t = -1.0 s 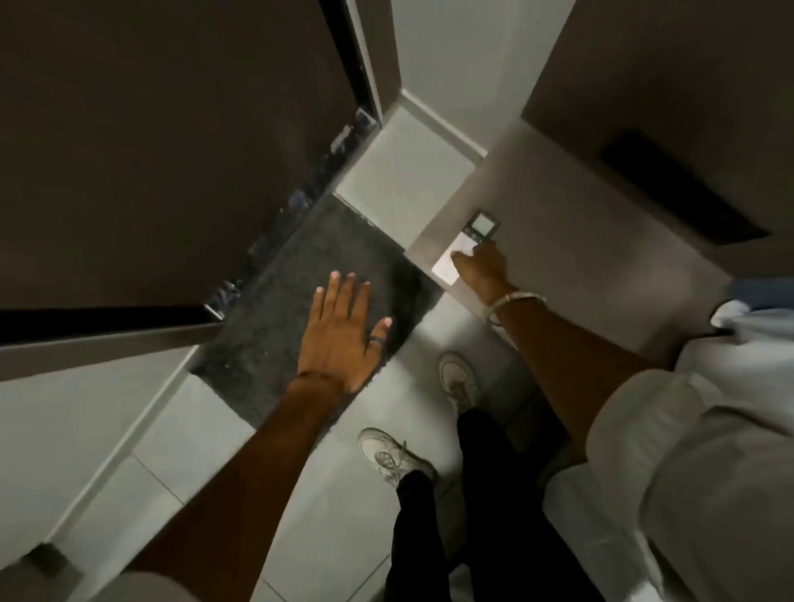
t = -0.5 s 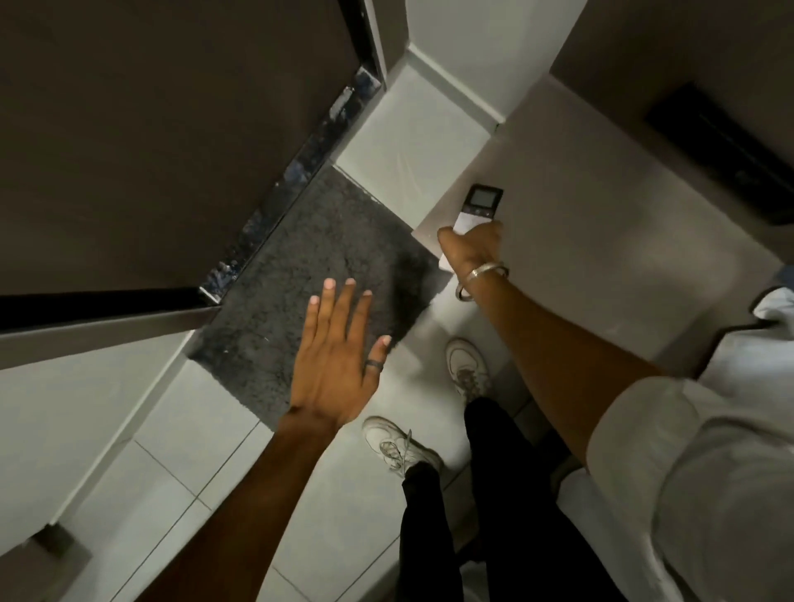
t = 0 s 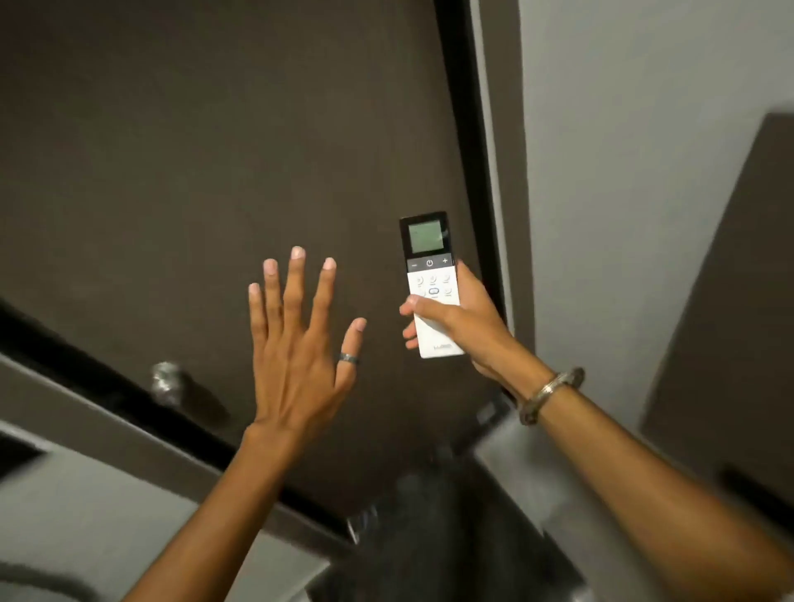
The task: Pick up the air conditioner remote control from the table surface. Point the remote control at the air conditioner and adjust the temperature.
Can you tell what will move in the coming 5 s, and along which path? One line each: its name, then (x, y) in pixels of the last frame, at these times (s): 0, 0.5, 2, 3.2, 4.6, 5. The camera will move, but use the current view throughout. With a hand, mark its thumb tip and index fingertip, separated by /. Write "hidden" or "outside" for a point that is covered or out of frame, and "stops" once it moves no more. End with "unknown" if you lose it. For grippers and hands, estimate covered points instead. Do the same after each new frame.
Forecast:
white air conditioner remote control: (433, 285) outside hidden hidden hidden hidden

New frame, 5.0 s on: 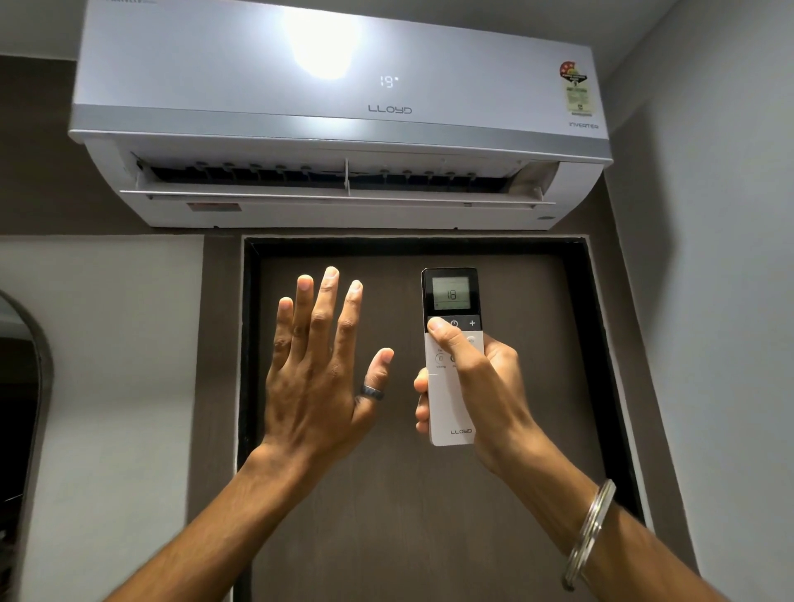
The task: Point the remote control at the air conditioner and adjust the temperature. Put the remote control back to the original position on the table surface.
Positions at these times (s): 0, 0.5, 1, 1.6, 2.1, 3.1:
white air conditioner remote control: (454, 356) (447, 356) (449, 353) (452, 352) (449, 351) outside
left hand: (382, 345)/(346, 281) (376, 343)/(341, 279) (374, 342)/(339, 279) (377, 344)/(343, 283) (379, 346)/(345, 284) outside
right hand: (431, 320)/(433, 349) (426, 320)/(426, 348) (429, 319)/(430, 346) (430, 318)/(434, 347) (430, 316)/(430, 343) outside

